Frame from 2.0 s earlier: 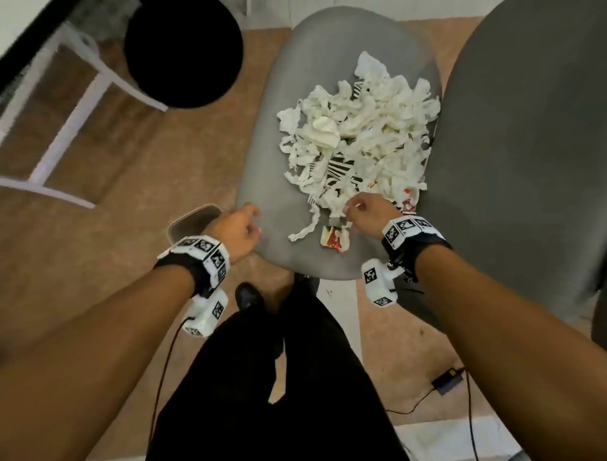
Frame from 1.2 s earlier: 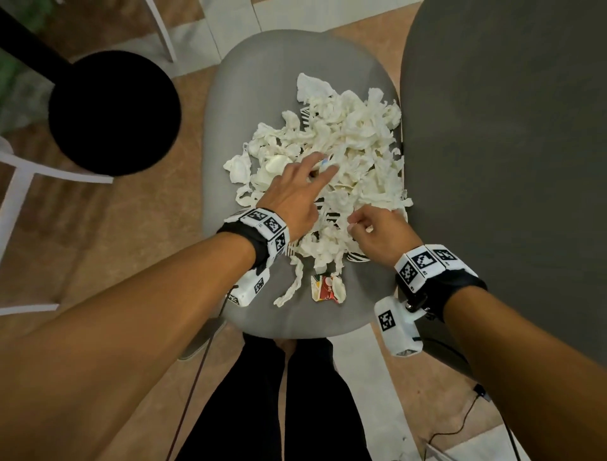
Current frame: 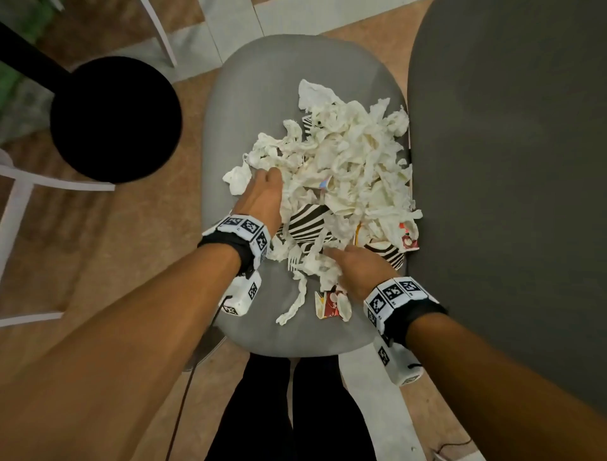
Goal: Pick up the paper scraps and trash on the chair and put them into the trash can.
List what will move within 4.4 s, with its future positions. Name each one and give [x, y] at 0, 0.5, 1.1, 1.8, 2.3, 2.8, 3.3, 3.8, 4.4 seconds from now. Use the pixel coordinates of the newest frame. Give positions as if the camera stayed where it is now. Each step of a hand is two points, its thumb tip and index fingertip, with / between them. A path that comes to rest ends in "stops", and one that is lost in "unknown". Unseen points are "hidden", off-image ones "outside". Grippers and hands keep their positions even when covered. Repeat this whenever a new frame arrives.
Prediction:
small wad of white paper scraps: hidden [275, 237] [277, 231] [307, 233] [300, 236] [203, 296] [109, 354] [172, 342] hidden
bunch of white paper strips: [322, 266] [318, 262] [342, 259] [335, 254] [334, 250] [336, 262] [199, 329] [208, 313] [209, 319]
left hand: [261, 206]/[276, 187] [270, 250]/[266, 237] [289, 228]/[272, 233] [312, 232]/[316, 234] [304, 232]/[306, 212] [275, 230]/[265, 275] [115, 337]/[113, 349] [175, 353]/[162, 336] [125, 339]/[131, 328]
right hand: [341, 277]/[324, 251] [325, 274]/[326, 250] [349, 237]/[354, 234] [326, 211]/[338, 221] [349, 216]/[353, 220] [329, 229]/[337, 248] [145, 314]/[164, 336] [185, 333]/[186, 317] [148, 357]/[149, 355]

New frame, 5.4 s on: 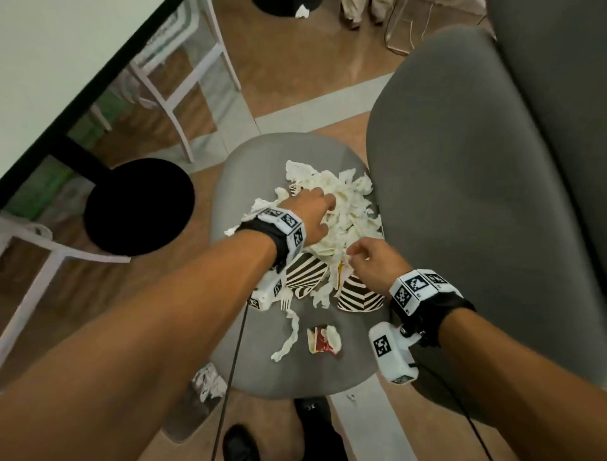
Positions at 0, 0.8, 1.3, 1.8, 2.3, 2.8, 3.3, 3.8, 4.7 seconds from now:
crumpled white tissue: hidden hidden [312, 243] [325, 236] [330, 234] [339, 242] [349, 227] [347, 238] [301, 247]
left hand: [323, 224]/[329, 207] [307, 230]/[294, 238] [286, 239]/[277, 213] unknown
right hand: [353, 258]/[345, 256] [351, 256]/[350, 236] [313, 250]/[321, 240] [325, 238]/[333, 241] [324, 234]/[336, 240] [336, 241]/[330, 236] [346, 233]/[341, 217] [337, 241]/[341, 228] [302, 222]/[322, 256]

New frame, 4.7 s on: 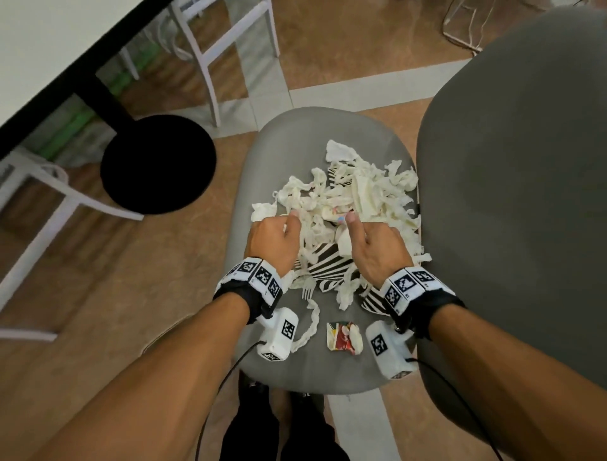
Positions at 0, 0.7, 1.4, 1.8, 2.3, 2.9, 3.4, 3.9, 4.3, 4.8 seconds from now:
crumpled white tissue: [345, 238] [154, 341] hidden hidden hidden hidden hidden hidden hidden hidden
flattened cream paper cup: [363, 195] [363, 195] [363, 195] [363, 195] [363, 195] [363, 195] [365, 197] [325, 195] [163, 292] [161, 359]
left hand: [295, 212]/[283, 244] [146, 378]/[150, 377] [158, 364]/[167, 356] [217, 285]/[226, 278] [277, 250]/[272, 218] [330, 226]/[323, 206] [318, 226]/[316, 226] [276, 206]/[272, 232] [140, 291]/[153, 296] [153, 384]/[148, 370]
right hand: [351, 211]/[367, 252] [156, 354]/[155, 338] [174, 349]/[173, 347] [221, 271]/[213, 271] [369, 223]/[364, 220] [374, 213]/[369, 202] [377, 204]/[379, 195] [343, 199]/[344, 193] [179, 292]/[182, 286] [163, 367]/[172, 352]

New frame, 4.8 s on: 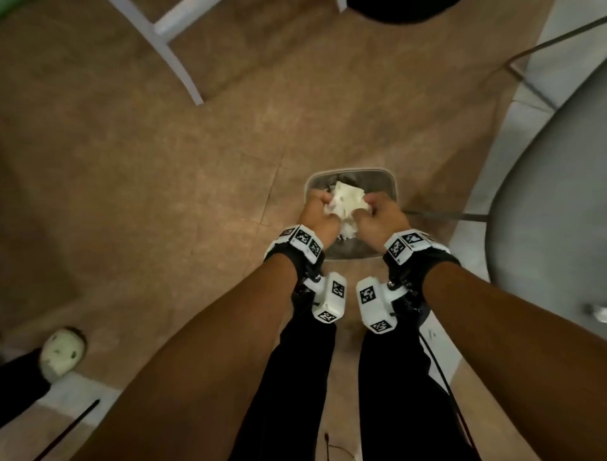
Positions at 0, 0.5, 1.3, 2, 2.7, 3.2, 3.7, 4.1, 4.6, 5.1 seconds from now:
bunch of torn white tissue: hidden hidden hidden outside outside outside outside [442, 171] [344, 195] hidden
left hand: [331, 222]/[332, 202] [389, 192]/[397, 184] outside outside outside outside outside [396, 155]/[391, 168] [329, 222]/[329, 198] [395, 192]/[402, 187]
right hand: [354, 211]/[359, 201] [418, 193]/[408, 183] outside outside outside outside outside [459, 209]/[456, 228] [336, 221]/[354, 198] [435, 189]/[428, 176]

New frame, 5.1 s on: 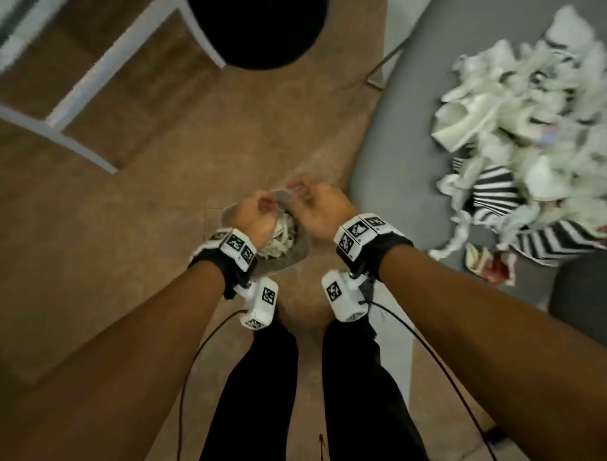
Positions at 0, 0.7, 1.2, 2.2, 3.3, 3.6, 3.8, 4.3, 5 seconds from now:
crushed white paper cup: [463, 122] [463, 122] [470, 110] [428, 170] [251, 214] hidden hidden hidden hidden
left hand: [274, 208]/[280, 203] [452, 189]/[466, 190] [477, 127]/[467, 110] [423, 179]/[409, 181] [252, 219]/[245, 217] [268, 205]/[265, 210] [337, 157]/[333, 144] [462, 105]/[473, 78] [504, 106]/[493, 109]
right hand: [294, 200]/[289, 191] [553, 176]/[558, 157] [537, 188]/[557, 151] [498, 140]/[510, 120] [280, 221]/[285, 206] [305, 202]/[303, 192] [372, 162]/[361, 154] [549, 129]/[535, 125] [585, 120]/[571, 102]

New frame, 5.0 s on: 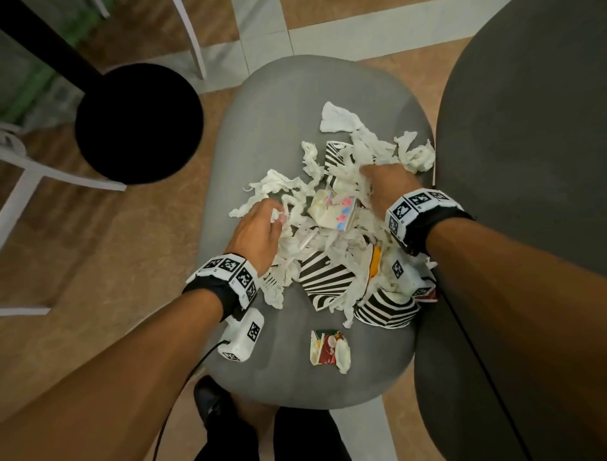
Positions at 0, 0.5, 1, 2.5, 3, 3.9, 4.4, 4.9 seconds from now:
clump of white paper shreds: [278, 215] [276, 230] [260, 262] [116, 342] hidden hidden hidden hidden
bunch of white tissue shreds: [362, 171] [370, 181] [354, 198] [132, 336] hidden hidden hidden hidden
white plastic fork: hidden hidden hidden hidden hidden [274, 280] [261, 269] [212, 305]
crushed black-and-white striped paper cup: [326, 278] [326, 278] [326, 278] [326, 278] [326, 278] [326, 278] [308, 279] [288, 272]
left hand: [281, 212]/[281, 213] [281, 229]/[284, 224] [273, 258]/[261, 272] [120, 342]/[136, 343] [139, 349]/[148, 337] [265, 281]/[269, 276] [228, 287]/[235, 272] [202, 318]/[197, 335]
right hand: [375, 191]/[364, 174] [372, 194]/[381, 194] [358, 208]/[374, 219] [131, 333]/[146, 338] [136, 350]/[167, 325] [348, 264]/[340, 258] [302, 309]/[315, 265] [276, 265]/[279, 256]

